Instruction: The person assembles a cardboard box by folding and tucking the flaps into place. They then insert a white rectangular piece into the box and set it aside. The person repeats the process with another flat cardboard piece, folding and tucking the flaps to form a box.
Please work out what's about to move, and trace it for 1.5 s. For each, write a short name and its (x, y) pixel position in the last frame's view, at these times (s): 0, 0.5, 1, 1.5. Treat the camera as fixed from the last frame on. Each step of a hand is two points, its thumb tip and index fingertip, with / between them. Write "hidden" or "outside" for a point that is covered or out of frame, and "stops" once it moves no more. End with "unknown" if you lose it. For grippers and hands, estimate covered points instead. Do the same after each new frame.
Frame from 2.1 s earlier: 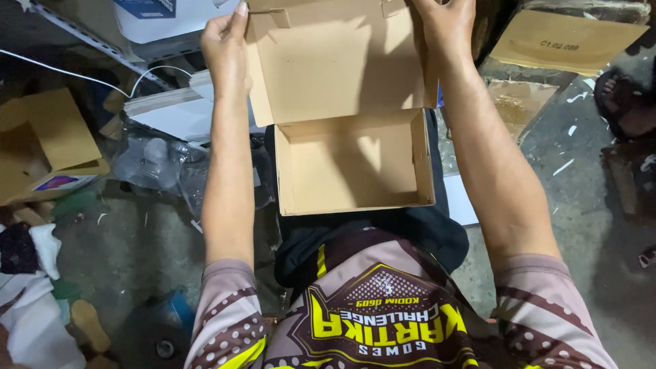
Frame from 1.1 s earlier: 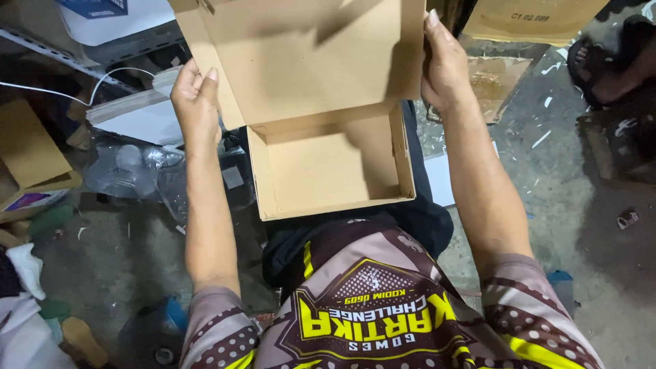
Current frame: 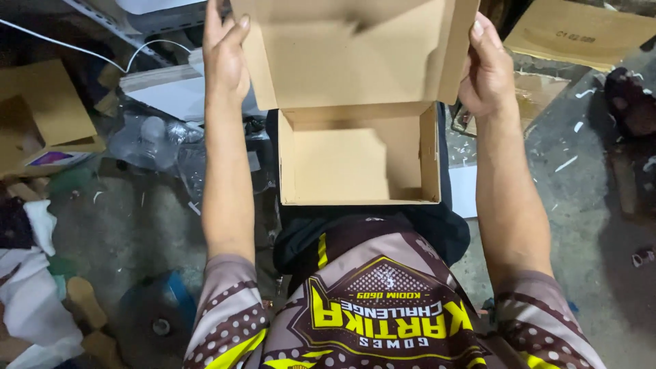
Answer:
left hand: (250, 24)/outside (246, 17)/outside (245, 17)/(251, 1) (249, 53)/(242, 12)
right hand: (476, 29)/(464, 11) (467, 29)/(461, 15) (461, 27)/(462, 24) (459, 54)/(455, 21)

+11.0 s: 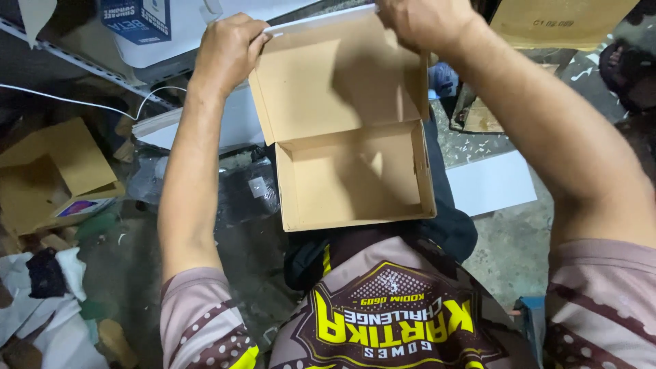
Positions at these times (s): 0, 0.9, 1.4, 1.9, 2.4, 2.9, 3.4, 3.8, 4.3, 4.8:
white cardboard box with brown interior: (348, 128) (346, 118) (348, 120) (345, 122) (343, 123) (351, 123) (354, 124) (351, 124) (350, 125) (345, 115)
left hand: (266, 31)/(264, 33) (261, 27)/(258, 28) (261, 31)/(259, 31) (257, 30)/(256, 32) (256, 26)/(252, 35) (253, 62)/(256, 76) (249, 119)/(262, 108) (267, 96)/(276, 83) (266, 106)/(264, 86) (260, 111)/(260, 97)

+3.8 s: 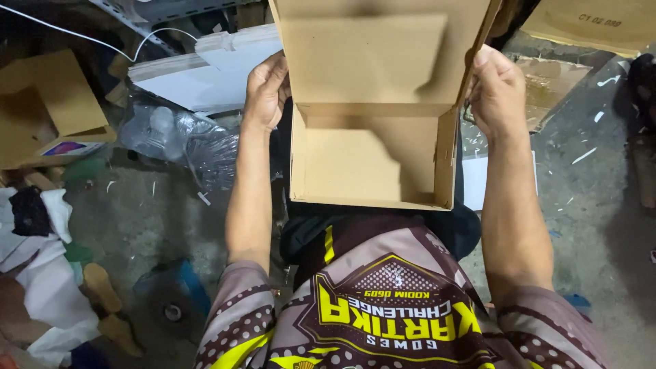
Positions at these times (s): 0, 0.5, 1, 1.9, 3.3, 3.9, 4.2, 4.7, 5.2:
left hand: (286, 62)/(296, 48) (284, 73)/(283, 49) (275, 78)/(277, 62) (282, 110)/(282, 94) (299, 142)/(282, 118) (298, 142)/(280, 117) (304, 142)/(286, 116) (300, 147)/(285, 122) (287, 132)/(276, 105)
right hand: (478, 53)/(470, 73) (471, 77)/(458, 64) (471, 81)/(465, 59) (447, 107)/(454, 76) (435, 132)/(457, 106) (332, 196)/(337, 149) (416, 167)/(432, 130) (440, 138)/(451, 110) (473, 102)/(475, 78)

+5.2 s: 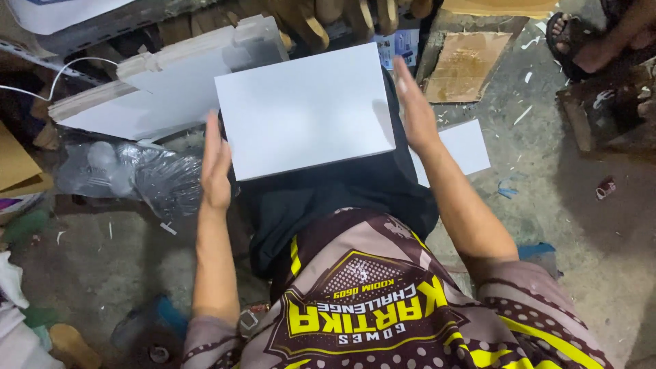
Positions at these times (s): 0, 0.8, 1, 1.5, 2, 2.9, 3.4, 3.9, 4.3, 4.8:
white cardboard box with brown interior: (304, 111) (306, 107) (294, 99) (267, 32) (274, 24) (289, 16) (297, 36) (278, 20) (297, 12) (294, 33)
left hand: (226, 145)/(211, 119) (258, 189)/(229, 156) (243, 162)/(229, 146) (176, 19)/(175, 2) (179, 11)/outside (236, 113)/(235, 73) (341, 133)/(309, 107) (293, 107)/(284, 84) (213, 71)/(243, 51) (193, 72)/(220, 61)
right hand: (402, 83)/(400, 59) (377, 54)/(362, 44) (373, 42)/(360, 34) (369, 64)/(377, 45) (385, 49)/(385, 38) outside unknown

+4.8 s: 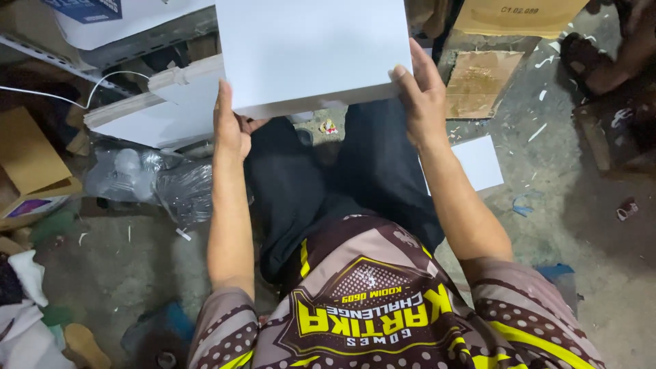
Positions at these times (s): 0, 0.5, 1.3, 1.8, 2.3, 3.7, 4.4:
white cardboard box with brown interior: (314, 51) (321, 59) (431, 69) (522, 137) (491, 172) (481, 173) (463, 170)
left hand: (220, 85)/(244, 76) (238, 95)/(247, 87) (378, 113)/(363, 89) (469, 218)/(465, 225) (563, 337)/(583, 357) (466, 314)/(496, 288) (285, 131)/(266, 109)
right hand: (400, 69)/(411, 42) (402, 82)/(406, 58) (417, 109)/(427, 100) (498, 165)/(502, 159) (476, 196)/(475, 197) (467, 167)/(478, 161) (361, 116)/(375, 80)

